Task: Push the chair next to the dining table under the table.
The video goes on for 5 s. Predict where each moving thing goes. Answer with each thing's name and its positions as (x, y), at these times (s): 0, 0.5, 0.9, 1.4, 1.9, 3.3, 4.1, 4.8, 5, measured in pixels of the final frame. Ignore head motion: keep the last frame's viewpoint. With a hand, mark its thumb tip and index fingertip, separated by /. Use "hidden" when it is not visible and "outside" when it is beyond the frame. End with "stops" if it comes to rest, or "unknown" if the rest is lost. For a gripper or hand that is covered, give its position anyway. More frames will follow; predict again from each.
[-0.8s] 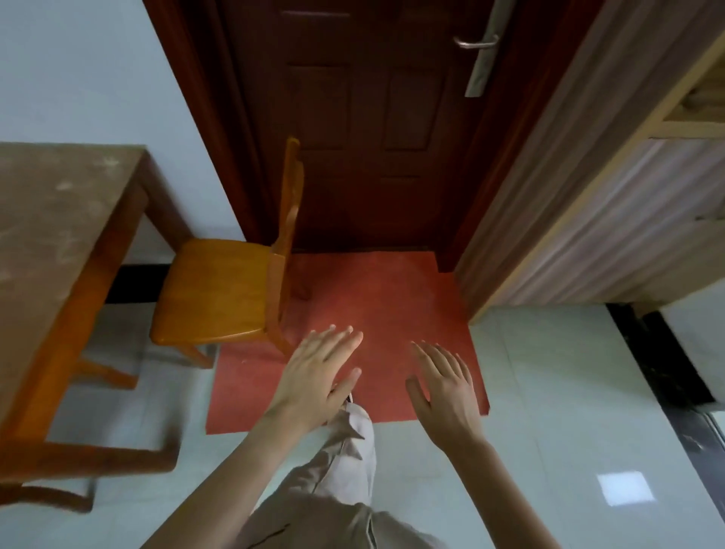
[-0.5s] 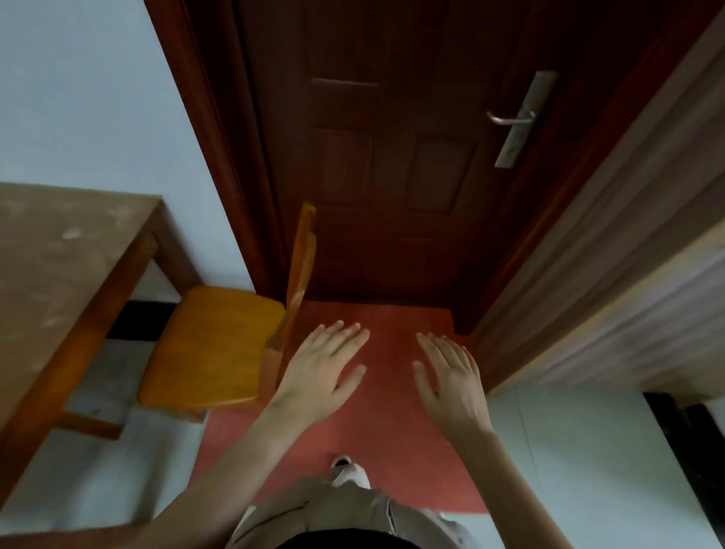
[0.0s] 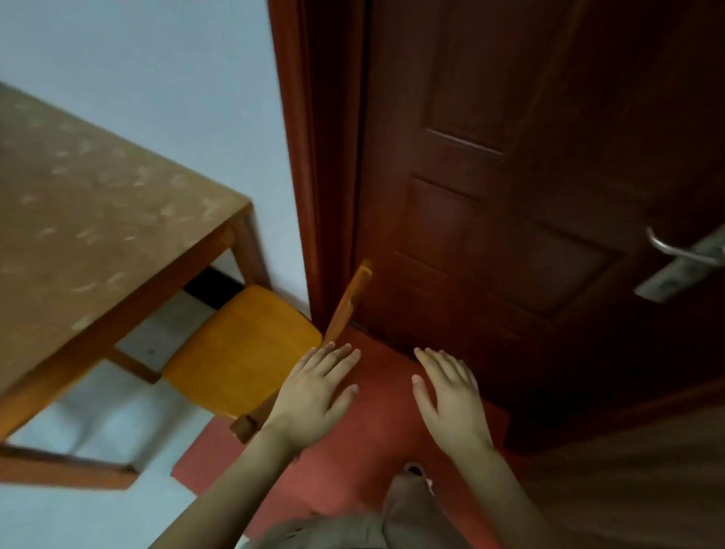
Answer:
wooden chair with yellow seat: (270, 358) (270, 358) (270, 358) (277, 360) (272, 358) (249, 345) (240, 340) (238, 330) (238, 331)
left hand: (355, 382)/(358, 347) (337, 347)/(312, 326) (317, 357)/(288, 351) (323, 348)/(306, 366) (319, 343)/(302, 363) (270, 321)/(255, 340) (251, 311)/(236, 331) (256, 292)/(243, 309) (258, 294)/(245, 313)
right hand: (417, 377)/(418, 351) (380, 312)/(363, 297) (330, 327)/(313, 312) (338, 328)/(327, 325) (335, 324)/(327, 321) (287, 304)/(282, 298) (269, 297)/(266, 295) (270, 274)/(268, 275) (272, 278)/(270, 279)

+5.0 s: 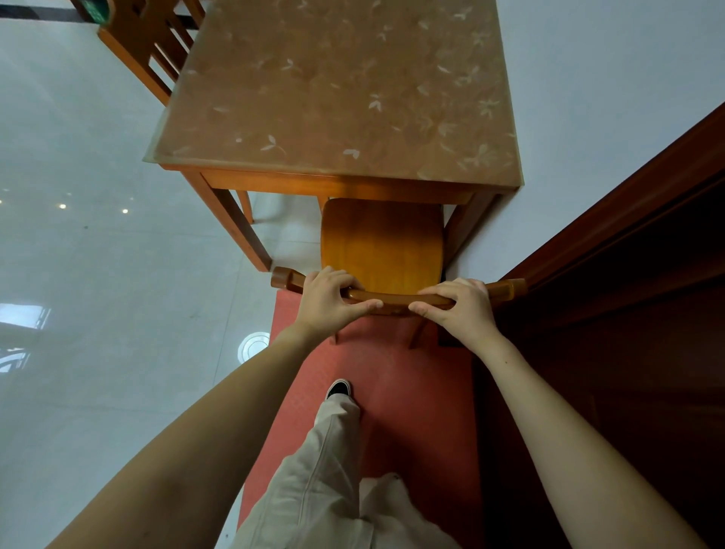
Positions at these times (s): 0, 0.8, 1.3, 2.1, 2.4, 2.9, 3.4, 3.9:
wooden chair with yellow seat: (385, 271) (381, 255) (388, 244) (383, 221) (384, 219) (387, 226) (396, 226) (392, 221)
left hand: (383, 299)/(362, 296) (364, 272)/(346, 271) (383, 260)/(362, 261) (379, 232)/(360, 234) (381, 230)/(362, 232) (383, 234)/(364, 236) (395, 235)/(375, 238) (388, 229)/(369, 233)
right hand: (412, 300)/(416, 293) (394, 278)/(401, 272) (411, 261)/(416, 256) (406, 234)/(412, 234) (409, 233)/(414, 234) (412, 234)/(416, 236) (423, 238)/(428, 236) (416, 230)/(421, 231)

